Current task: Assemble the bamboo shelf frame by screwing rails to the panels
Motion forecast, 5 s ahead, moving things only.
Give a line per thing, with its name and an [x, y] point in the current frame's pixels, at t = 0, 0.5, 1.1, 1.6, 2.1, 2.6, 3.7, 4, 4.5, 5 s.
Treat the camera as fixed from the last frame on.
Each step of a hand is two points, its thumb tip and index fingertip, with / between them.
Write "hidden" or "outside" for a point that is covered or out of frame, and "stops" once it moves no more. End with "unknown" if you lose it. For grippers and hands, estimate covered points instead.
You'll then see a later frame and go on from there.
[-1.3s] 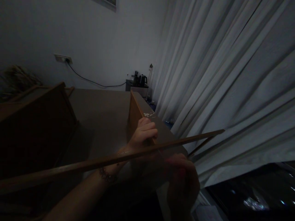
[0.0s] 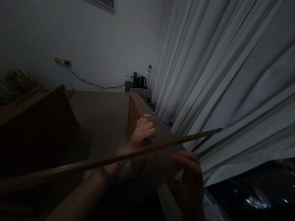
left hand: [162, 149]/[150, 142] [162, 149]/[149, 142] [161, 150]/[150, 142] [162, 150]/[151, 142] [161, 151]/[150, 142] [162, 151]/[150, 142] [158, 143]/[149, 141] [159, 142]/[149, 141] [161, 150]/[149, 142] [162, 151]/[150, 141]
right hand: [166, 169]/[167, 163] [164, 178]/[158, 171] [174, 161]/[179, 156] [169, 167]/[164, 167] [167, 167]/[167, 175] [172, 179]/[170, 167] [165, 175]/[167, 168] [165, 172]/[170, 168] [167, 171]/[180, 172] [163, 179]/[159, 174]

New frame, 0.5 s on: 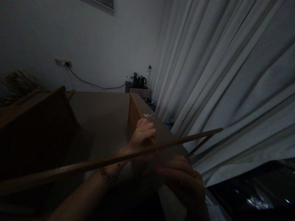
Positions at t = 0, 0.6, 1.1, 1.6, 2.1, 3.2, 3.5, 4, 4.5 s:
red-handled screwdriver: [167, 167] [169, 167] [168, 166] [167, 167] [171, 173] [167, 168] stops
left hand: [163, 149]/[150, 142] [162, 151]/[151, 142] [163, 150]/[151, 142] [162, 152]/[150, 142] [162, 152]/[150, 142] [159, 144]/[149, 142] [159, 143]/[150, 142] [162, 150]/[150, 142] [162, 151]/[151, 142]
right hand: [164, 179]/[158, 172] [175, 162]/[180, 156] [169, 167]/[164, 167] [167, 168]/[168, 175] [172, 179]/[171, 168] [166, 176]/[167, 169] [165, 173]/[170, 168] [167, 171]/[181, 173] [164, 179]/[159, 175]

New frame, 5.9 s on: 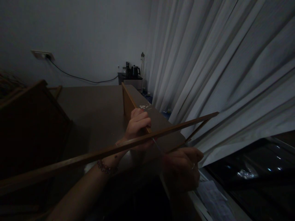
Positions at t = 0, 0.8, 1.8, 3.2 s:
red-handled screwdriver: [163, 155] [161, 152] [161, 154] [179, 160]
right hand: [163, 155]/[164, 162] [166, 171]/[157, 161] [151, 163]/[154, 162] [194, 178]/[170, 173]

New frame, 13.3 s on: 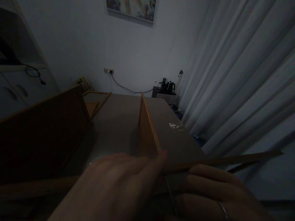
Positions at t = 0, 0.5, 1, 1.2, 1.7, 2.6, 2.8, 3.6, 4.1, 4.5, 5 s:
red-handled screwdriver: [174, 206] [176, 208] [179, 210] [177, 211] outside outside outside [169, 219] [172, 220] [175, 208] [172, 207]

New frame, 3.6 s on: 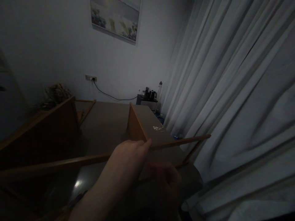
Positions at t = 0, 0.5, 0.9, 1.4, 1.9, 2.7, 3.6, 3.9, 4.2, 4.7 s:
red-handled screwdriver: [153, 168] [154, 167] [156, 164] [155, 165] [159, 164] [155, 165] [159, 166] [158, 165] [158, 163] [156, 168]
right hand: [157, 167]/[152, 168] [163, 166]/[154, 169] [155, 168]/[150, 169] [160, 165]/[154, 168] [161, 162]/[160, 159] [157, 168]/[153, 168] [159, 167]/[159, 168] [159, 162]/[162, 181] [157, 160]/[155, 179] [152, 176]/[148, 167]

